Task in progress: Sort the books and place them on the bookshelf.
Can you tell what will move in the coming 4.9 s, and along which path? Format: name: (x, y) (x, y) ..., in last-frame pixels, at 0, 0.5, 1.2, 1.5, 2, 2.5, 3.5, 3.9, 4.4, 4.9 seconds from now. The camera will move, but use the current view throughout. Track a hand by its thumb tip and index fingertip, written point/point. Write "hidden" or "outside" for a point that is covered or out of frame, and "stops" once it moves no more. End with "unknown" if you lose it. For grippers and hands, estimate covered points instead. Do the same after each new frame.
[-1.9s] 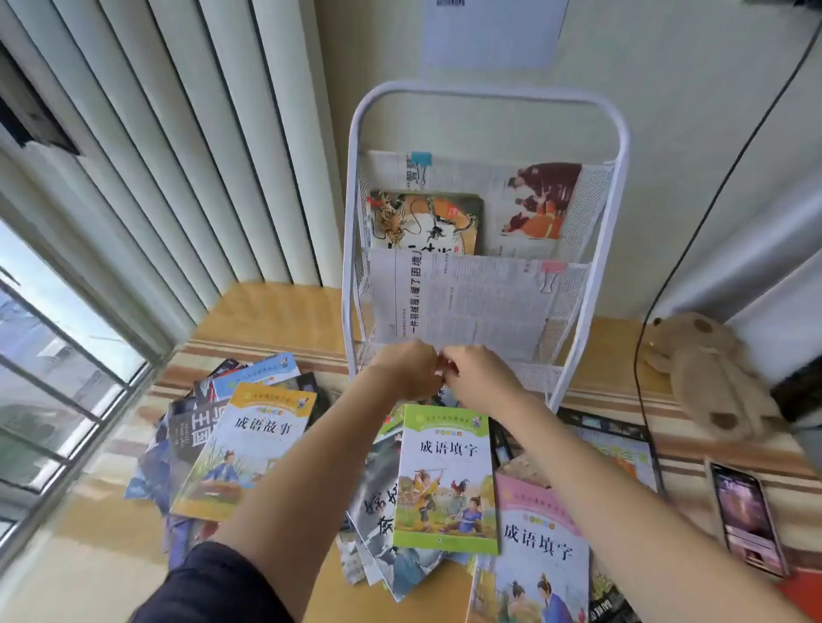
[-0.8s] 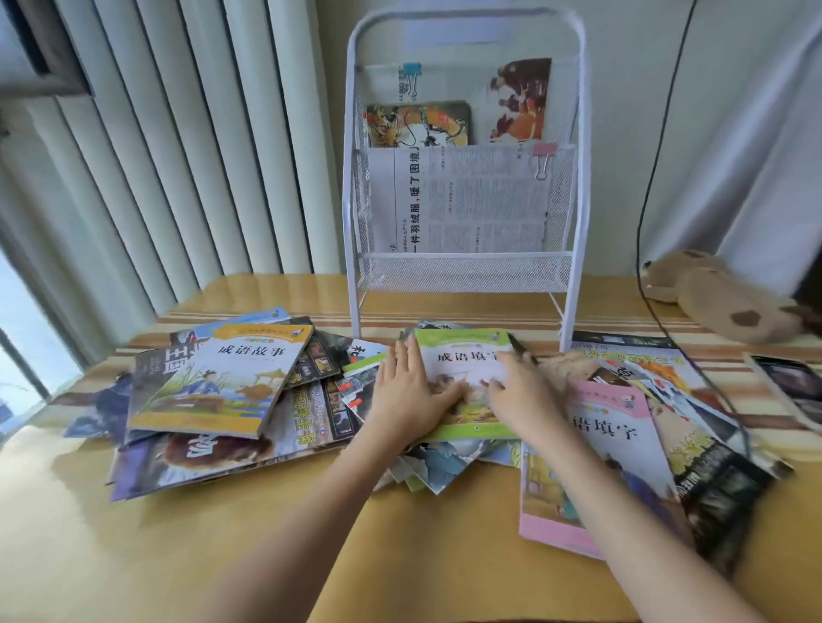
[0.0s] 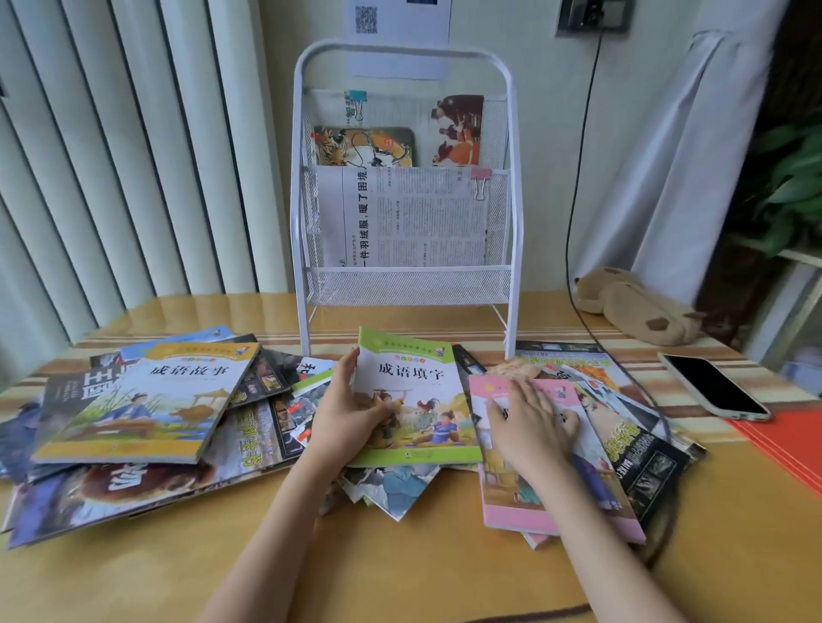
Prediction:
green idiom puzzle book: (411, 398) (414, 398) (412, 400) (394, 405) (401, 423) (408, 439) (381, 446) hidden hidden hidden
pink idiom puzzle book: (555, 456) (530, 437) (513, 397) (446, 315) (385, 385) (363, 384) (390, 395) (353, 316) (395, 310) (368, 349)
yellow idiom story book: (154, 398) (154, 398) (154, 398) (154, 398) (154, 398) (154, 398) (313, 344) (374, 386) (421, 381) (445, 383)
left hand: (392, 402)/(362, 348) (398, 400)/(374, 352) (398, 400)/(381, 365) (383, 390)/(366, 361) (342, 375)/(323, 341) (293, 362)/(282, 347) (264, 311)/(267, 348) (338, 368)/(312, 350) (362, 360)/(352, 349) (381, 378)/(375, 361)
right hand: (494, 395)/(514, 371) (480, 387)/(548, 350) (500, 317)/(491, 316) (448, 249)/(459, 232) (404, 354)/(418, 332) (387, 358)/(388, 365) (391, 348)/(389, 364) (383, 350)/(383, 350) (446, 347)/(452, 346) (454, 344)/(456, 345)

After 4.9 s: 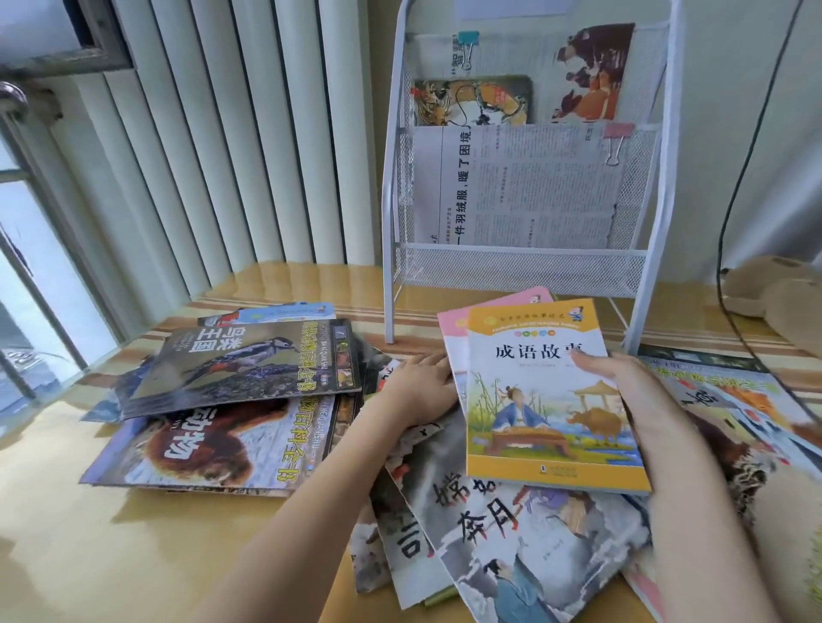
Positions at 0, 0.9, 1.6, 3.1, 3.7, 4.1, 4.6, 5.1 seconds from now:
yellow idiom story book: (546, 392) (435, 292) (410, 275) (397, 268) (404, 265) (404, 267) (401, 276) (404, 280)
left hand: (468, 375)/(461, 351) (443, 294)/(405, 265) (388, 324)/(358, 304) (389, 317)/(370, 320) (381, 315)/(368, 316) (383, 317)/(371, 317) (388, 322)/(372, 322) (392, 319)/(347, 293)
right hand: (563, 348)/(562, 347) (454, 279)/(461, 267) (430, 325)/(470, 301) (498, 343)/(478, 338) (499, 351)/(482, 336) (503, 353)/(484, 339) (510, 348)/(494, 347) (491, 348)/(470, 320)

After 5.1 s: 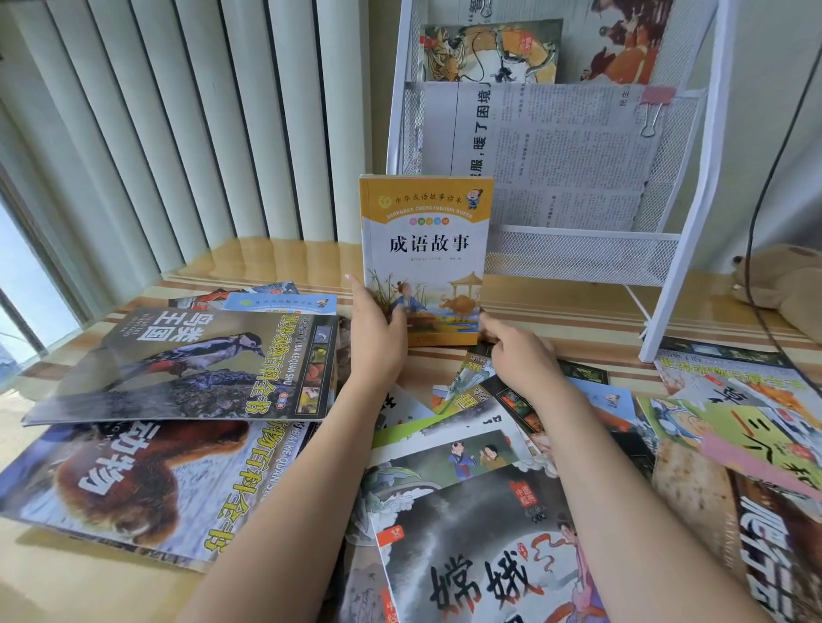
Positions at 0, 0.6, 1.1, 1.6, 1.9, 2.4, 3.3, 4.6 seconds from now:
gray Chang'e picture book bunch: (488, 565) (488, 565) (469, 498) (462, 483) (466, 463) (466, 364) (500, 354) (465, 346)
left hand: (395, 305)/(344, 274) (450, 322)/(452, 325) (370, 441)/(371, 402) (350, 474)/(364, 455) (421, 497)/(376, 416) (416, 340)/(405, 355) (414, 360)/(448, 367) (463, 423)/(416, 356)
right hand: (504, 338)/(479, 306) (542, 341)/(516, 342) (494, 488)/(532, 415) (491, 465)/(534, 421) (500, 443)/(541, 408) (505, 387)/(519, 362) (543, 370)/(554, 352) (508, 383)/(560, 319)

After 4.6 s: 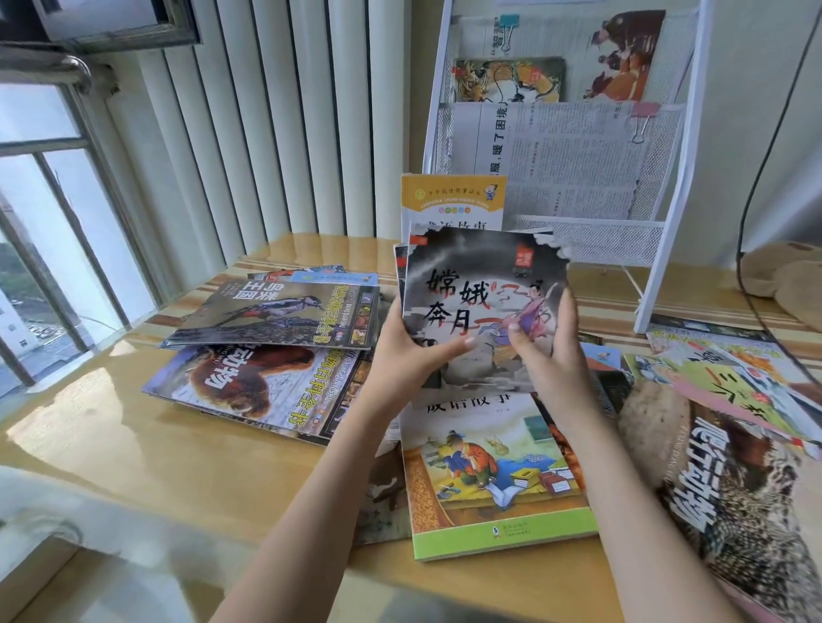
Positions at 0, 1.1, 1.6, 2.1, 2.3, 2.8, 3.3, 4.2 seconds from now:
yellow idiom story book: (450, 212) (450, 212) (450, 212) (450, 212) (450, 212) (450, 212) (454, 241) (454, 242)
gray Chang'e picture book bunch: (482, 311) (485, 348) (658, 253) (649, 262) (641, 251) (585, 274) stops
reptile cover book: (732, 495) (713, 450) (647, 417) stops
left hand: (474, 344)/(441, 298) (445, 323)/(442, 315) (549, 300)/(540, 295) (578, 328)/(545, 314) (566, 316)/(543, 314) (536, 292)/(526, 310) (491, 309)/(483, 302) (547, 287)/(552, 290)
right hand: (509, 320)/(551, 277) (598, 368)/(583, 364) (686, 260)/(713, 244) (674, 267)/(692, 255) (659, 257)/(673, 247) (602, 283)/(617, 294) (606, 287)/(650, 279) (632, 298)/(624, 287)

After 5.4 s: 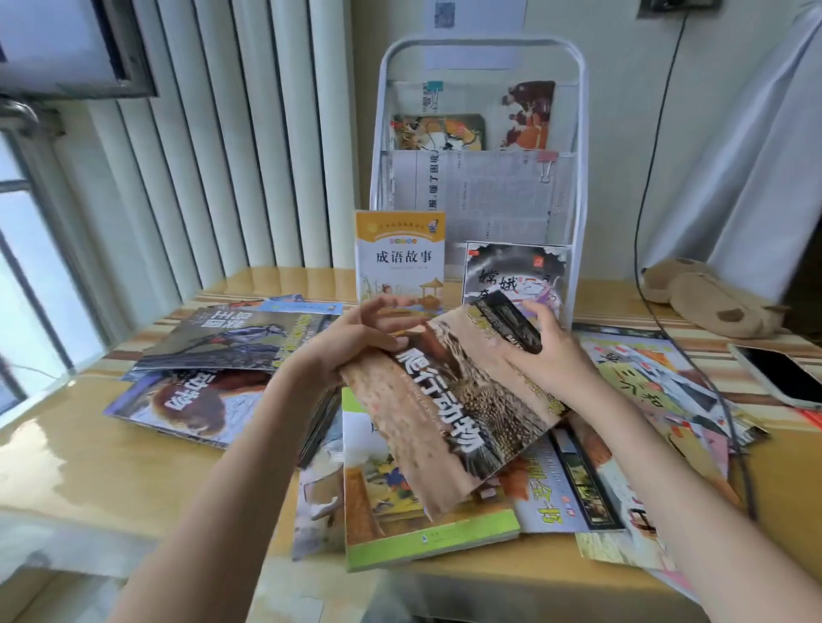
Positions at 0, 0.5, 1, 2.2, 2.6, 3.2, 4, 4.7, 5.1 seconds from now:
reptile cover book: (450, 392) (373, 386) (377, 389) (456, 290) (446, 284) (441, 310) (402, 273) (400, 267) (406, 267)
woodpecker cover bird book: (231, 338) (244, 337) (284, 267) (413, 376) (434, 376) (429, 391) (407, 354) stops
lion cover book: (546, 482) (546, 482) (546, 482) (546, 482) (546, 482) (546, 482) (528, 469) (530, 441) (618, 421)
green idiom story book: (417, 495) (417, 495) (417, 495) (417, 495) (417, 495) (417, 495) (417, 495) (376, 504) (498, 426)
left hand: (406, 352)/(418, 309) (270, 379)/(276, 341) (253, 272)/(254, 282) (415, 330)/(378, 331) (410, 333)/(409, 345) (414, 354)/(403, 347) (376, 328)/(371, 339) (378, 324)/(372, 334) (379, 327)/(380, 337)
right hand: (492, 340)/(518, 303) (428, 352)/(450, 345) (435, 353)/(454, 346) (527, 316)/(490, 313) (462, 342)/(478, 335) (557, 365)/(544, 356) (471, 425)/(494, 387) (365, 510)/(383, 411) (504, 413)/(506, 381)

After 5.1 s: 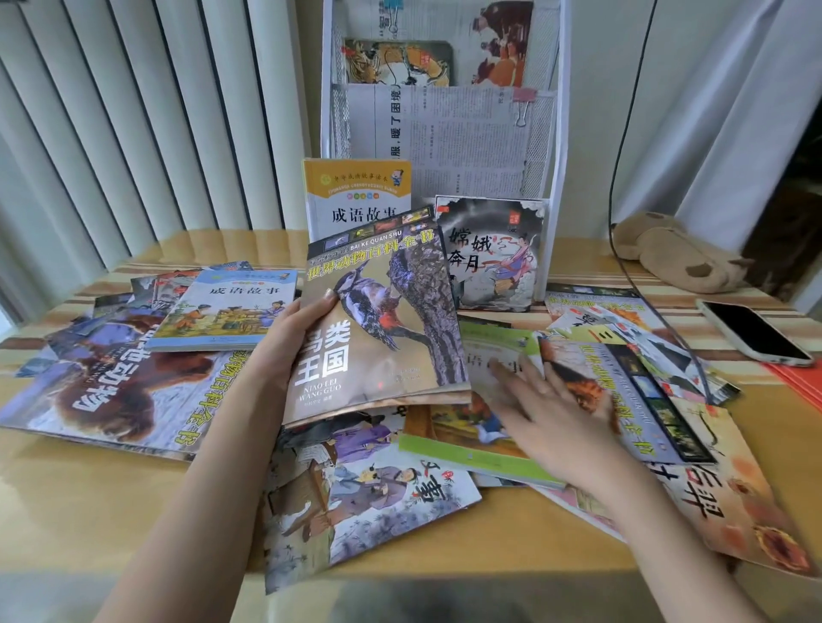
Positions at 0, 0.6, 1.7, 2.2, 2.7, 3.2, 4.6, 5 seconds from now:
woodpecker cover bird book: (379, 324) (412, 376) hidden hidden hidden hidden hidden hidden
lion cover book: (616, 398) (601, 384) (425, 308) (298, 311) outside (55, 465) (124, 455) (126, 433)
camel cover book: (122, 385) (122, 385) (122, 385) (122, 385) (219, 397) (219, 358) (355, 362) (416, 312)
left hand: (342, 299)/(343, 311) (391, 333)/(380, 322) (386, 279)/(386, 241) (280, 293)/(267, 274) outside (35, 422)/(30, 421) (114, 415)/(103, 421) (112, 386)/(109, 392)
right hand: (486, 391)/(487, 353) (605, 354)/(659, 318) (396, 150)/(419, 100) (352, 229)/(364, 230) (182, 467)/(193, 381) (274, 374)/(247, 366) (387, 333)/(407, 327) (458, 277)/(461, 257)

